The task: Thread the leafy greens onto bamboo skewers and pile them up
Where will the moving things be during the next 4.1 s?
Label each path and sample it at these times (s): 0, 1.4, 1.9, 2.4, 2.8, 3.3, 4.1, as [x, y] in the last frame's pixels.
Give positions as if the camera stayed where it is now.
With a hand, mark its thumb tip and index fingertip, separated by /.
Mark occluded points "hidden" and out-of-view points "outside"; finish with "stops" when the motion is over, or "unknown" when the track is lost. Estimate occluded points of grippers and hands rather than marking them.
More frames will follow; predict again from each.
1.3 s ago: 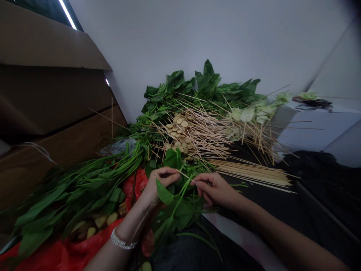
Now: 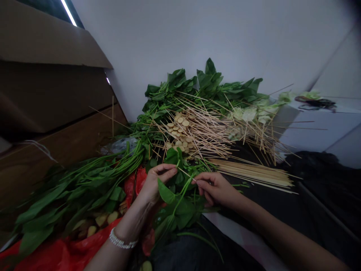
bamboo skewer with leafy greens: [185, 188] [225, 170] [201, 171] [190, 185] [188, 186] stops
left hand: [180, 171]/[175, 167] [195, 193]/[199, 189] unknown
right hand: [195, 183]/[192, 187] [226, 152]/[225, 154] [217, 160]/[214, 163] [205, 180]/[201, 185] [200, 181]/[197, 185] [200, 181]/[196, 185] [197, 183]/[194, 188]

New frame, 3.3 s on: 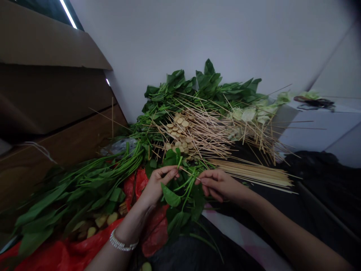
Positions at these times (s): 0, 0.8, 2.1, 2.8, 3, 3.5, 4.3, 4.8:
bamboo skewer with leafy greens: [188, 186] [186, 188] [198, 186] [187, 187] [187, 187] [187, 187] [185, 188] [208, 152]
short green stem piece: hidden hidden hidden [177, 163] [178, 163] [180, 164] [188, 175] hidden
left hand: [181, 171]/[182, 168] [183, 174]/[183, 174] [198, 191]/[200, 187] [176, 170]/[177, 166] [177, 170]/[177, 166] [179, 170]/[178, 168] [187, 179]/[184, 179] [188, 179]/[188, 176]
right hand: [200, 181]/[196, 186] [196, 184]/[194, 189] [212, 183]/[209, 191] [199, 182]/[196, 188] [199, 181]/[196, 186] [198, 181]/[195, 187] [193, 185]/[191, 191] [225, 153]/[223, 156]

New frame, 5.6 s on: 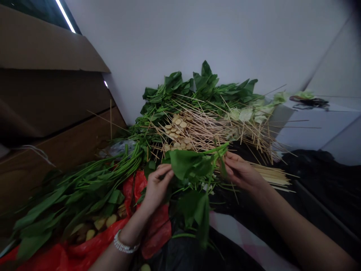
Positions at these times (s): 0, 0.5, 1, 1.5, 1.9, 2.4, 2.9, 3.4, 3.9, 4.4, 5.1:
bamboo skewer with leafy greens: [206, 160] [188, 186] [187, 188] [186, 188] [186, 188] [186, 188] [185, 189] [207, 208] [203, 210] [190, 188] [187, 188]
short green stem piece: hidden [169, 173] [174, 174] [175, 174] [175, 173] [176, 173] [179, 179] hidden hidden hidden hidden
left hand: [178, 172]/[178, 168] [170, 166]/[169, 163] [177, 171]/[177, 166] [177, 171]/[178, 168] [177, 171]/[179, 167] [178, 172]/[176, 169] [183, 175]/[181, 176] [188, 181]/[194, 178] [194, 191]/[199, 190] [178, 170]/[179, 167] [179, 173]/[179, 171]
right hand: [223, 159]/[221, 163] [199, 183]/[197, 189] [196, 184]/[194, 191] [197, 185]/[194, 190] [196, 185]/[194, 192] [196, 185]/[193, 191] [195, 187]/[192, 193] [222, 202]/[218, 213] [222, 206]/[216, 216] [202, 186]/[199, 191] [197, 185]/[195, 190]

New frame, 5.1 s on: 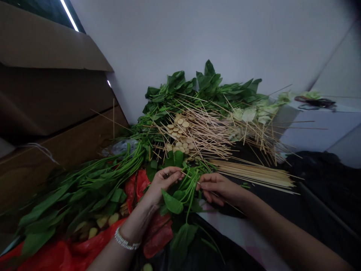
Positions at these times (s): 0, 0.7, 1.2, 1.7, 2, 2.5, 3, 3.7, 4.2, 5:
bamboo skewer with leafy greens: [189, 188] [189, 188] [188, 189] [188, 188] [237, 152] [227, 145] [220, 149] [202, 167] [193, 184] [189, 188]
left hand: [182, 173]/[181, 170] [182, 172]/[181, 169] [184, 175]/[183, 173] [183, 174]/[185, 175] [182, 175]/[184, 177] [176, 200]/[183, 204] [192, 189]/[197, 177] [182, 174]/[182, 169] [179, 171]/[178, 168] [179, 171]/[178, 169]
right hand: [200, 186]/[197, 190] [199, 185]/[197, 189] [197, 188]/[195, 192] [199, 184]/[197, 189] [222, 158]/[221, 162] [221, 159]/[219, 163] [217, 165]/[212, 169] [203, 181]/[197, 186] [199, 183]/[200, 189] [198, 182]/[197, 188]

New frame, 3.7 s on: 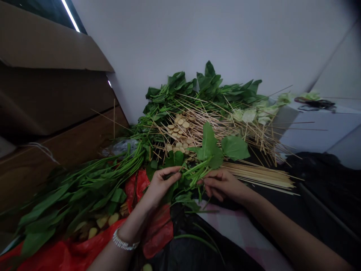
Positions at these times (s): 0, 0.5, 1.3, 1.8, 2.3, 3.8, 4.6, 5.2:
bamboo skewer with leafy greens: [202, 167] [192, 184] [189, 188] [188, 188] [197, 192] [189, 187] [186, 187] [185, 189]
small leafy green sprig: hidden hidden hidden hidden hidden [178, 164] [180, 169] [182, 172]
left hand: [182, 174]/[182, 169] [179, 171]/[179, 168] [179, 171]/[178, 169] [181, 174]/[180, 173] [179, 168]/[186, 171] [176, 168]/[177, 161] [180, 172]/[178, 169] [183, 176]/[182, 173]
right hand: [203, 182]/[198, 187] [199, 184]/[201, 189] [198, 182]/[197, 189] [196, 184]/[199, 193] [208, 184]/[207, 188] [200, 183]/[198, 187] [195, 184]/[198, 193] [193, 184]/[193, 190]

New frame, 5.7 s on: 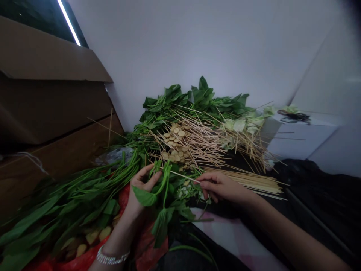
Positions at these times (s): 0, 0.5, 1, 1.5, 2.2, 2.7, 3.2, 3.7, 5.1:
bamboo skewer with leafy greens: [164, 183] [173, 138] [252, 55] [217, 99] [222, 100] stops
bare bamboo skewer: hidden hidden hidden hidden hidden [231, 174] [209, 173] [199, 173] [201, 190]
left hand: [162, 172]/[157, 166] [152, 167]/[163, 163] [161, 170]/[171, 168] [163, 171]/[174, 173] [165, 171]/[175, 174] [162, 169]/[172, 172] [184, 193]/[184, 187] [183, 189]/[186, 190] [177, 182]/[174, 178]
right hand: [199, 184]/[194, 187] [221, 153]/[218, 157] [254, 104]/[253, 102] [224, 112]/[223, 114] [228, 166]/[226, 169] [230, 180]/[230, 184] [205, 180]/[204, 182] [204, 177]/[199, 175] [198, 191]/[188, 187]

